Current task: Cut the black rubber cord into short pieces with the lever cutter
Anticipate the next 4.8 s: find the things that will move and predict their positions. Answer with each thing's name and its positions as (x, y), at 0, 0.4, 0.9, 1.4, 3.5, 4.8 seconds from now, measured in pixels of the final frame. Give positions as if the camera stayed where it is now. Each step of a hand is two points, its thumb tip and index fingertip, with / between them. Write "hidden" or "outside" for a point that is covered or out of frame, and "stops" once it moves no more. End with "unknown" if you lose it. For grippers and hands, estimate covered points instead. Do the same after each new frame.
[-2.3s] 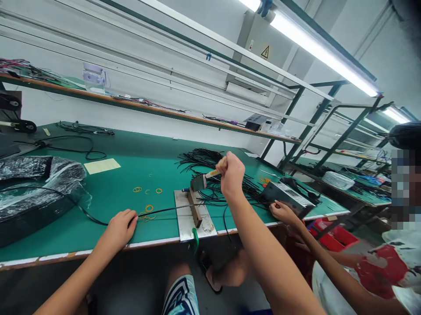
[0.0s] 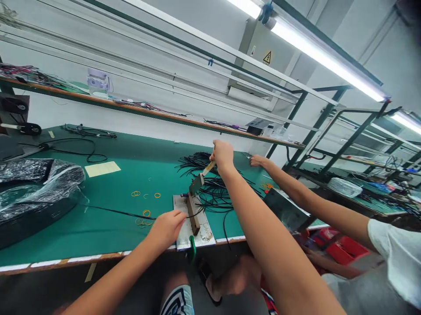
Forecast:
cutter lever with wooden handle: hidden hidden (202, 176) (202, 177) (204, 223) (201, 170)
long black rubber cord: (150, 218) (160, 218) (159, 218) (130, 210) (120, 201) (152, 217)
left hand: (183, 219)/(186, 222) (204, 219)/(204, 223) (208, 221)/(209, 224) (125, 212)/(129, 210) (114, 203)/(115, 203) (186, 214)/(183, 221)

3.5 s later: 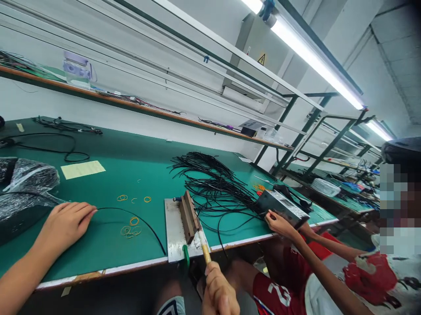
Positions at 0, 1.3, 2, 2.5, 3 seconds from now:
cutter lever with wooden handle: (200, 233) (197, 172) (196, 173) (198, 175) hidden
long black rubber cord: (102, 208) (140, 225) (141, 226) (139, 228) (107, 223)
left hand: (94, 210)/(96, 210) (179, 221)/(176, 228) (187, 227)/(186, 231) (132, 228)/(133, 229) (95, 225)/(103, 222)
right hand: (210, 265)/(209, 261) (207, 138)/(213, 144) (207, 138)/(213, 145) (211, 141)/(216, 150) unknown

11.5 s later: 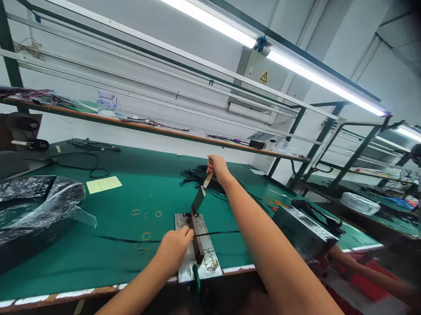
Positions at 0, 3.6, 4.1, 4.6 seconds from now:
long black rubber cord: (153, 242) (119, 239) (114, 232) hidden
left hand: (184, 239)/(189, 238) (104, 244)/(111, 239) (109, 238)/(111, 236) unknown

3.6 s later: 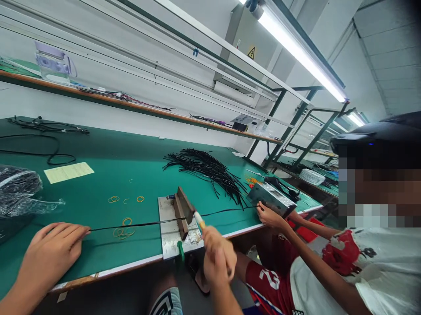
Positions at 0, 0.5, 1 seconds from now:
long black rubber cord: (95, 229) (87, 224) hidden

